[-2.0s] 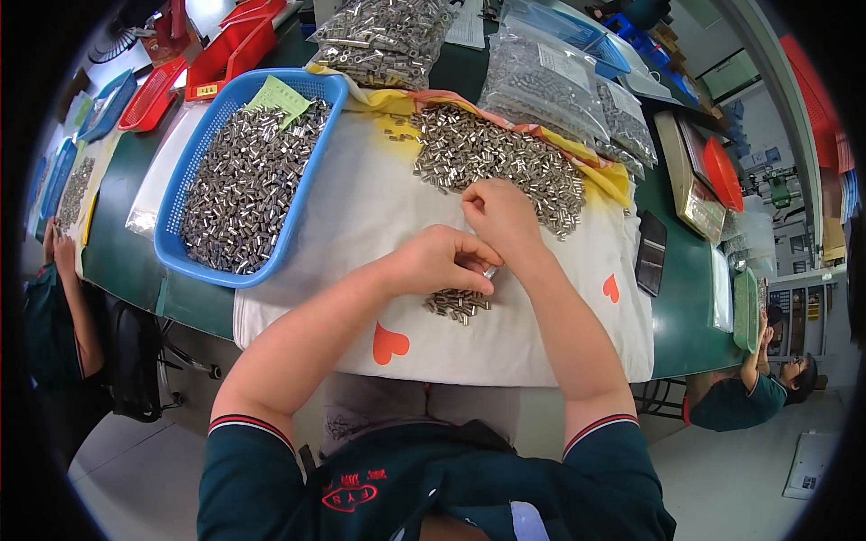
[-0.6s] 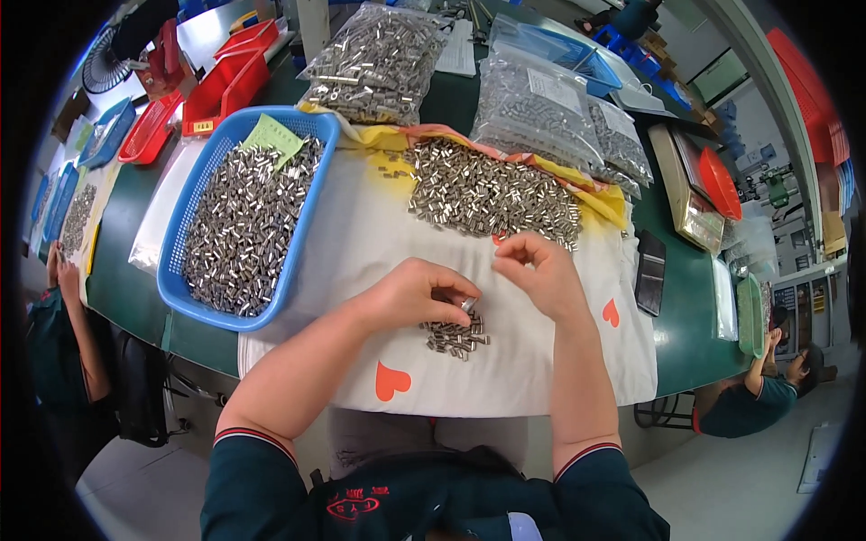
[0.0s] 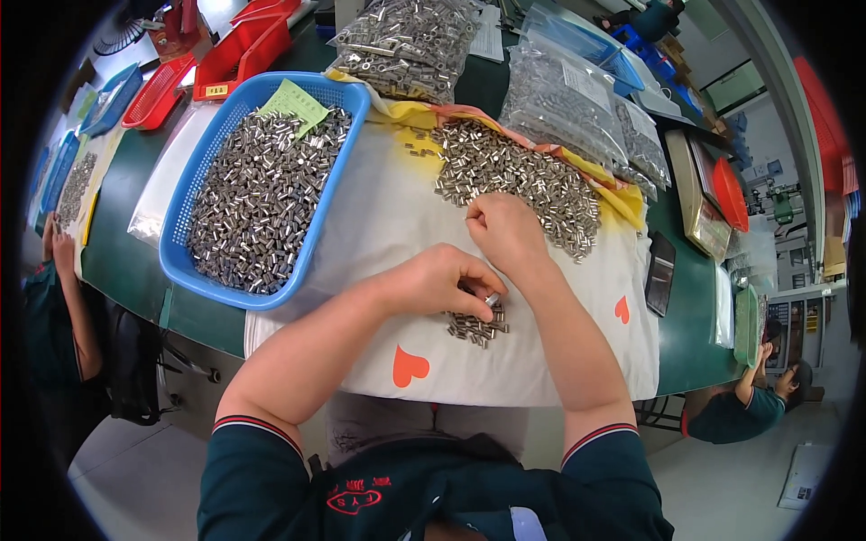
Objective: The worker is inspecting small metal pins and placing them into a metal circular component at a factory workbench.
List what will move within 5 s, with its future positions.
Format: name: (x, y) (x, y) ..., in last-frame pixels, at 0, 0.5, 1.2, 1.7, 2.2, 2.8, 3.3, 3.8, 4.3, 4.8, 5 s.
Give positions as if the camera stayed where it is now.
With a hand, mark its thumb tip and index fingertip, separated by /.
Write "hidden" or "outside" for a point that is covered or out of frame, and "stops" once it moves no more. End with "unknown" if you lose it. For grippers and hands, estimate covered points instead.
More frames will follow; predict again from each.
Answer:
round metal ring gauge: (491, 299) (488, 256) (486, 263) (498, 304) (490, 253) (484, 252) (491, 276) (487, 251) (488, 270) (489, 259) (488, 251)
left hand: (486, 319)/(497, 295) (486, 272)/(495, 247) (486, 275)/(492, 253) (491, 322)/(500, 293) (490, 266)/(494, 242) (483, 269)/(489, 244) (489, 294)/(495, 268) (487, 266)/(492, 243) (487, 286)/(496, 260) (488, 274)/(494, 252) (487, 263)/(492, 242)
right hand: (475, 222)/(478, 218) (504, 266)/(504, 259) (503, 270)/(506, 260) (492, 223)/(493, 223) (507, 263)/(505, 256) (502, 264)/(505, 254) (496, 233)/(495, 224) (503, 265)/(502, 255) (499, 276)/(506, 263) (507, 239)/(504, 232) (512, 247)/(510, 240)

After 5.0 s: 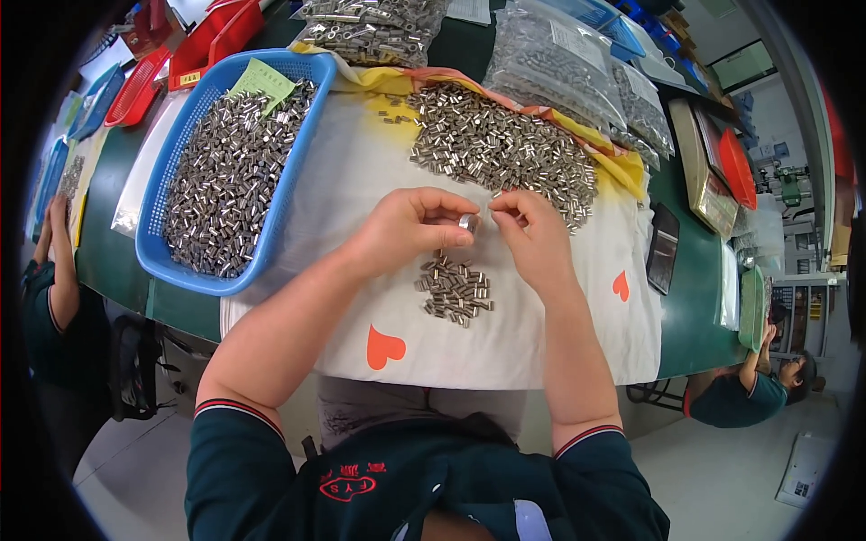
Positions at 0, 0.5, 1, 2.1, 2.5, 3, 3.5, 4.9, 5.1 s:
round metal ring gauge: (468, 222) (467, 225) (475, 251) (466, 223) (474, 251) (475, 244) (467, 222) stops
small metal pin: (491, 208) (474, 229) hidden hidden hidden hidden hidden hidden hidden
small metal pin: hidden hidden hidden hidden hidden (490, 198) (476, 226) hidden hidden
left hand: (467, 235)/(474, 212) (467, 240)/(470, 215) (472, 267)/(478, 241) (466, 237)/(471, 214) (471, 269)/(481, 240) (468, 262)/(479, 235) (467, 235)/(473, 211) stops
right hand: (497, 217)/(494, 209) (482, 237)/(481, 226) (506, 209)/(508, 199) (484, 238)/(486, 229) (488, 246)/(489, 233) (501, 204)/(499, 200) (487, 233)/(487, 225) stops

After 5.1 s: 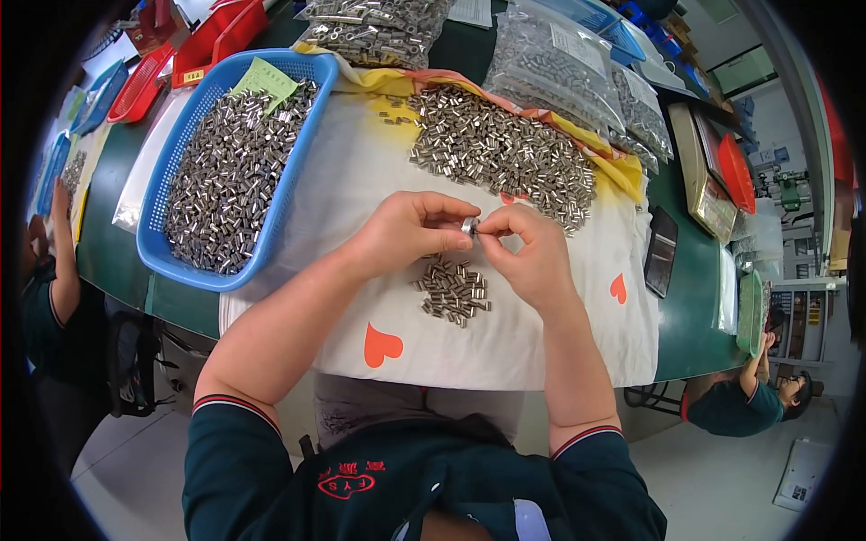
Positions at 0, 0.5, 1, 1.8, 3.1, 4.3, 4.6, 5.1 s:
round metal ring gauge: (470, 226) (477, 250) (473, 242) (469, 234) (460, 225) (473, 275) (472, 241) (487, 237)
small metal pin: hidden hidden hidden hidden hidden hidden (547, 192) (498, 241)
left hand: (464, 241)/(473, 215) (469, 268)/(482, 239) (469, 258)/(479, 231) (466, 248)/(474, 223) (460, 240)/(464, 215) (468, 289)/(479, 263) (467, 261)/(477, 234) (484, 250)/(494, 226)
right hand: (485, 236)/(487, 230) (492, 238)/(495, 224) (501, 210)/(504, 208) (488, 243)/(489, 231) (482, 238)/(484, 228) (554, 194)/(557, 188) (548, 201)/(546, 197) (509, 250)/(510, 243)

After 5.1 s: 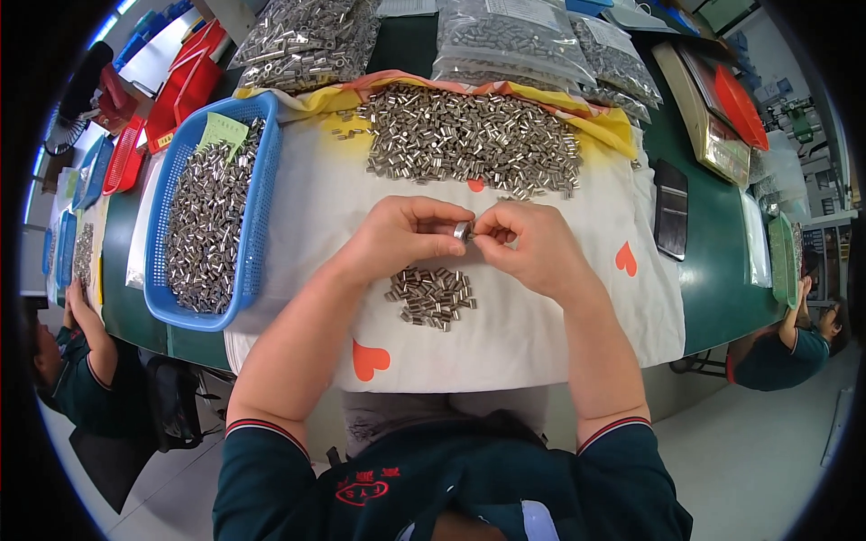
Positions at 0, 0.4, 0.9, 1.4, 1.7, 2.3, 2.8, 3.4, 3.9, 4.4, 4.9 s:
round metal ring gauge: (461, 231) (470, 228) (468, 221) (471, 248) (478, 262) (471, 231) (474, 241) (469, 232) (469, 221) (476, 246) (466, 220)
small metal pin: hidden hidden hidden hidden (510, 196) (479, 236) hidden hidden hidden hidden hidden
left hand: (459, 246)/(469, 218) (465, 246)/(473, 217) (465, 234)/(474, 209) (470, 264)/(479, 236) (470, 280)/(483, 253) (468, 244)/(477, 220) (469, 257)/(478, 229) (468, 247)/(476, 222) (465, 236)/(472, 212) (471, 263)/(481, 235) (465, 234)/(472, 209)
right hand: (485, 241)/(486, 234) (485, 238)/(487, 230) (488, 233)/(485, 223) (485, 251)/(489, 244) (519, 200)/(521, 198) (489, 241)/(489, 236) (503, 231)/(501, 222) (518, 212)/(515, 206) (481, 236)/(481, 225) (498, 212)/(496, 198) (485, 233)/(483, 224)

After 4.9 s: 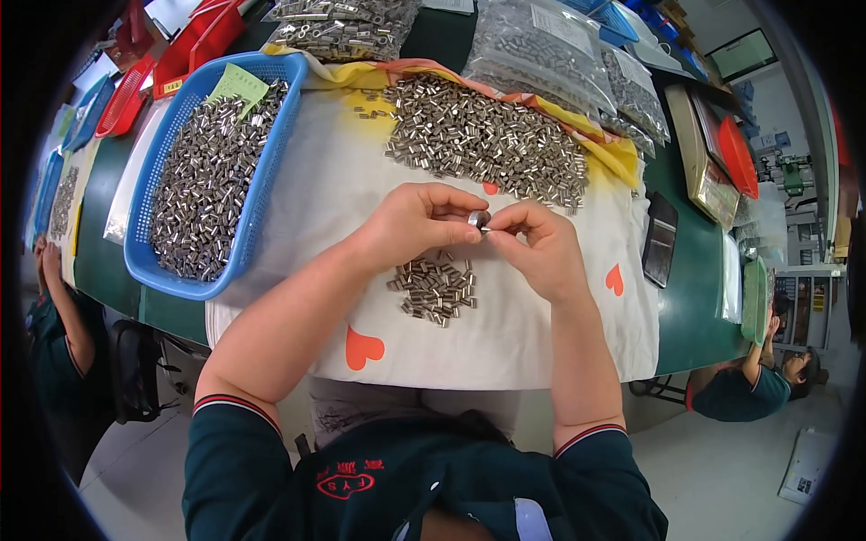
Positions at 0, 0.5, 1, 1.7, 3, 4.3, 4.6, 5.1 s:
round metal ring gauge: (478, 219) (475, 225) (480, 245) (478, 227) (481, 253) (474, 231) (477, 261) (476, 245)
small metal pin: hidden hidden hidden hidden (508, 222) (481, 233) hidden hidden
left hand: (476, 232)/(484, 210) (474, 240)/(479, 215) (474, 264)/(485, 237) (474, 241)/(481, 218) (475, 270)/(488, 244) (472, 248)/(480, 221) (466, 278)/(478, 254) (469, 261)/(483, 237)
right hand: (495, 234)/(495, 226) (491, 238)/(490, 226) (499, 207)/(504, 200) (492, 239)/(493, 230) (519, 223)/(512, 217) (499, 237)/(496, 219) (530, 197)/(529, 182) (531, 206)/(527, 199)

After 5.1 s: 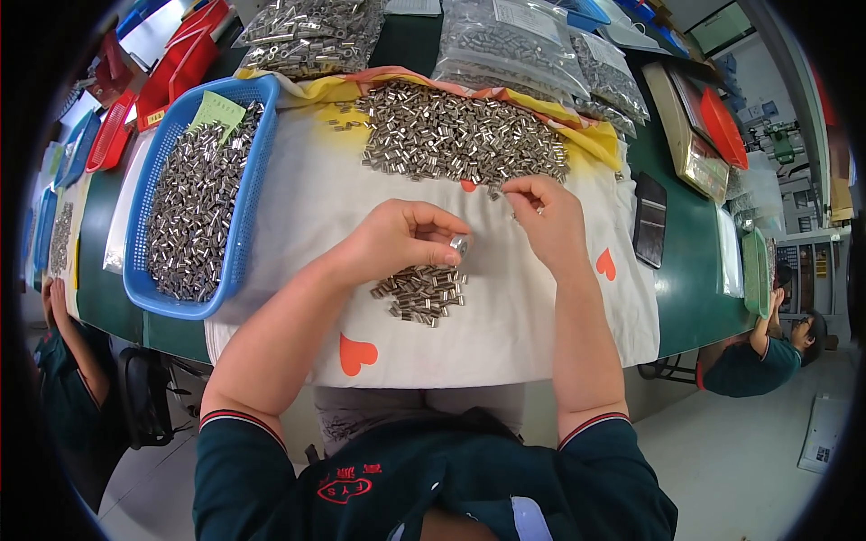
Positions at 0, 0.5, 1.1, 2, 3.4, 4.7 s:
round metal ring gauge: (459, 243) (457, 224) (457, 242) (466, 255) (460, 230) (463, 243)
small metal pin: (498, 192) (464, 231) hidden hidden hidden hidden
left hand: (453, 260)/(465, 235) (455, 238)/(461, 212) (454, 256)/(464, 232) (460, 271)/(470, 246) (458, 245)/(465, 219) (459, 259)/(469, 234)
right hand: (512, 200)/(507, 193) (475, 237)/(474, 230) (474, 246)/(479, 231) (560, 231)/(552, 212) (477, 239)/(479, 232) (524, 211)/(524, 205)

